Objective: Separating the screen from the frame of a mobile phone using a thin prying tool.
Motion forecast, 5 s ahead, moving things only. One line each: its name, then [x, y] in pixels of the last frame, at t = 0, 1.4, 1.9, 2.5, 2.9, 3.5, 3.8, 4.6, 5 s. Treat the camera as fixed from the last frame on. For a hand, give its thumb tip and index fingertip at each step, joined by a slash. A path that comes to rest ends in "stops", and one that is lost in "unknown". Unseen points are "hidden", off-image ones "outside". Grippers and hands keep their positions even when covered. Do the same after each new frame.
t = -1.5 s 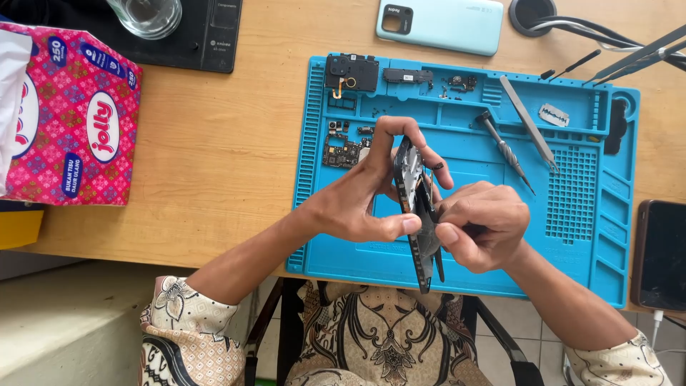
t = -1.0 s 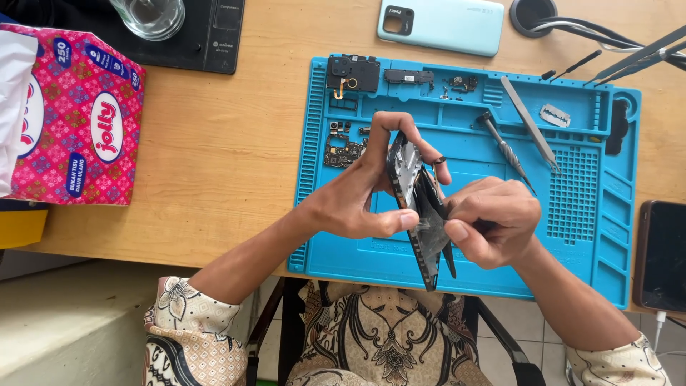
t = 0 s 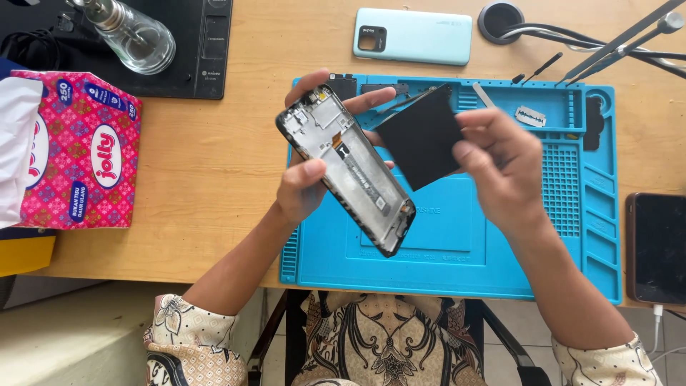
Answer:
phone frame with screen: [345, 169] [366, 128] [370, 124] [347, 113] [251, 75] [267, 79] [268, 79] [274, 81] [275, 83]
black phone battery: [421, 137] [444, 138] [441, 144] [434, 145] [464, 159] [424, 170] [390, 177] stops
left hand: [324, 161]/[328, 81] [346, 114]/[357, 95] [359, 119]/[371, 93] [319, 97]/[344, 72] [203, 71]/[242, 36] [228, 71]/[265, 40] [233, 79]/[266, 43] [238, 85]/[267, 46] [239, 87]/[270, 48]
right hand: [459, 144]/[455, 123] [461, 105]/[438, 105] [451, 119]/[429, 115] [445, 124]/[440, 106] [463, 141]/[459, 108] [419, 141]/[416, 115] [392, 171]/[388, 139] [382, 189]/[381, 150] [377, 209]/[360, 181]

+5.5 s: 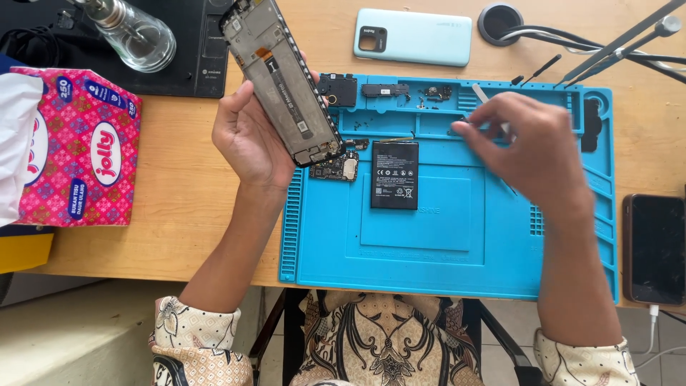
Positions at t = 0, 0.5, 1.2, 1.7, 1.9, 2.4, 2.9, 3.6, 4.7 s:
phone frame with screen: [283, 84] [287, 82] [290, 83] [290, 84] [294, 84] [294, 82] [297, 82] [328, 96] [400, 158]
precision screwdriver: [485, 153] [563, 113] [612, 56] [598, 53] stops
metal tweezers: [495, 116] [495, 116] [495, 116] [495, 116] [507, 126] [620, 62] [624, 62] [636, 48] [607, 56]
left hand: [245, 88]/[278, 47] [254, 88]/[283, 50] [257, 88]/[288, 51] [256, 88]/[289, 51] [263, 88]/[295, 52] [261, 87]/[295, 51] [265, 87]/[294, 51] [318, 108]/[326, 63] [369, 147]/[403, 129]
right hand: [457, 132]/[471, 126] [579, 77]/[577, 75] [598, 49]/[614, 50] [576, 49]/[601, 80] [499, 137]/[527, 125] [616, 51]/[629, 45] [576, 54]/[590, 54] [566, 54]/[566, 74] [409, 159]/[381, 154]

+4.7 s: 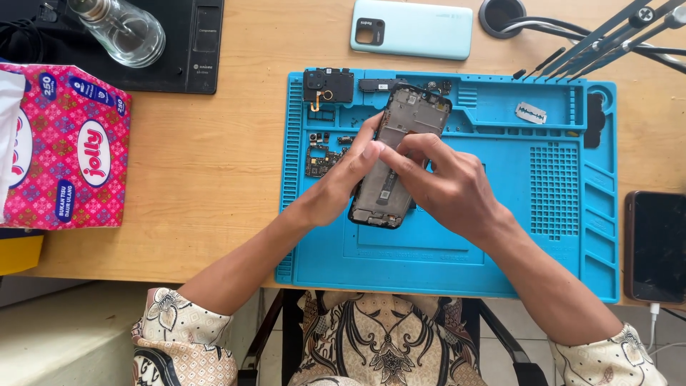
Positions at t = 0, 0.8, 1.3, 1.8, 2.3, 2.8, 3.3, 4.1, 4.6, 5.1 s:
phone frame with screen: [399, 157] [396, 158] [387, 155] [391, 158] [390, 154] [392, 154] [389, 155] [377, 137] [386, 150] [392, 157]
left hand: [367, 147]/[402, 126] [373, 149]/[404, 127] [372, 139]/[411, 116] [369, 145]/[412, 123] [368, 146]/[413, 124] [373, 150]/[415, 126] [373, 148]/[410, 126] [383, 152]/[411, 124] [393, 161]/[413, 122] [370, 138]/[393, 129]
right hand: [408, 157]/[379, 153] [401, 170]/[393, 170] [390, 188]/[386, 167] [399, 164]/[390, 150] [412, 146]/[409, 134] [416, 142]/[412, 138] [414, 143]/[409, 138] [402, 153]/[400, 150] [399, 162]/[393, 148] [392, 173]/[392, 173]

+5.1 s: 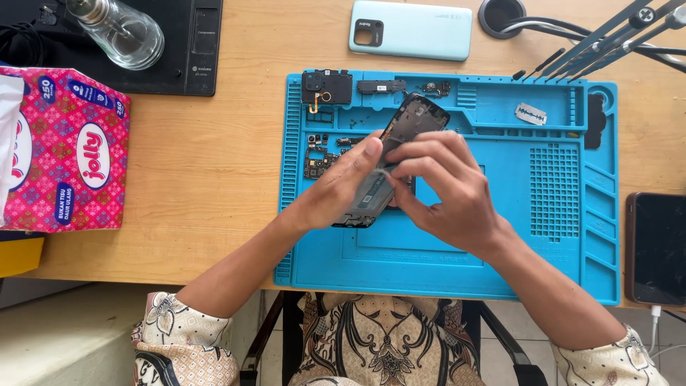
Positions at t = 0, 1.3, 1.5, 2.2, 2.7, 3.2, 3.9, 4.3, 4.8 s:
phone frame with screen: [390, 161] [382, 150] [381, 149] [383, 157] [381, 159] [377, 157] [351, 131] stops
left hand: [367, 143]/[392, 133] [355, 135]/[381, 120] [355, 132]/[377, 121] [364, 138]/[374, 128] [376, 130]/[400, 142] [370, 132]/[397, 133] [361, 163]/[369, 101] [371, 153]/[353, 110] [383, 157]/[370, 112]
right hand: [390, 177]/[390, 177] [389, 175]/[379, 176] [389, 176]/[383, 178] [378, 181]/[369, 167] [379, 187]/[364, 189] [392, 203]/[370, 197] [413, 164]/[398, 163] [380, 172]/[398, 105] [415, 155]/[420, 99]

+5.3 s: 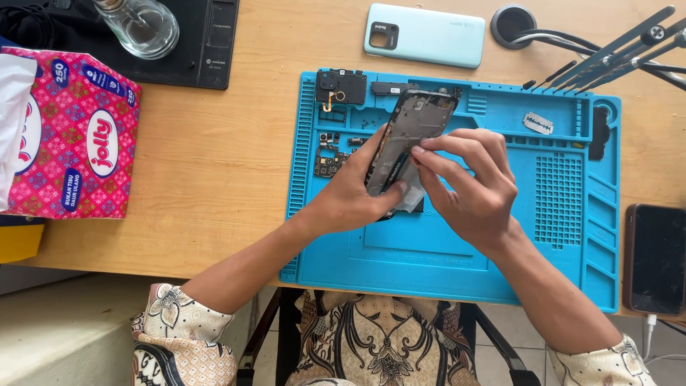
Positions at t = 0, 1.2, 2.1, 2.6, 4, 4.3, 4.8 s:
phone frame with screen: [407, 150] [382, 136] [380, 136] [380, 140] [367, 131] [354, 122] [339, 117]
left hand: [405, 187]/[414, 127] [391, 129]/[408, 121] [386, 129]/[402, 116] [386, 146]/[385, 112] [380, 138]/[369, 84] [369, 127]/[364, 84] [342, 116]/[358, 81]
right hand: [417, 156]/[412, 153] [409, 184]/[413, 185] [417, 224]/[423, 230] [401, 189]/[414, 166] [391, 189]/[378, 190] [392, 192]/[378, 195] [393, 188]/[390, 177]

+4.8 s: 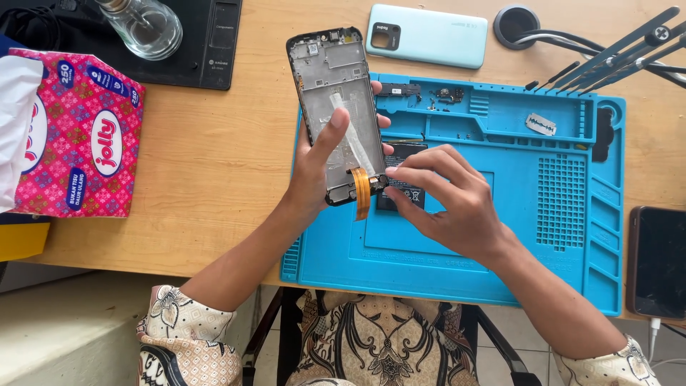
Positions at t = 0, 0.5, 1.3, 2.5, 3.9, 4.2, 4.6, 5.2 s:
phone frame with screen: [338, 116] [355, 127] [365, 132] [427, 206] [408, 229] [397, 209] [377, 199] [375, 207]
left hand: [340, 115]/[358, 80] [314, 109]/[390, 95] [355, 130]/[359, 75] [404, 205]/[410, 186] [387, 233]/[423, 151] [368, 180]/[426, 147] [345, 134]/[409, 116] [347, 134]/[424, 133]
right hand: [392, 187]/[389, 176] [388, 193]/[378, 194] [410, 175]/[402, 175] [471, 184]/[464, 177] [444, 189]/[430, 190] [423, 171]/[416, 174] [535, 115]/[545, 103] [535, 123]/[544, 121]

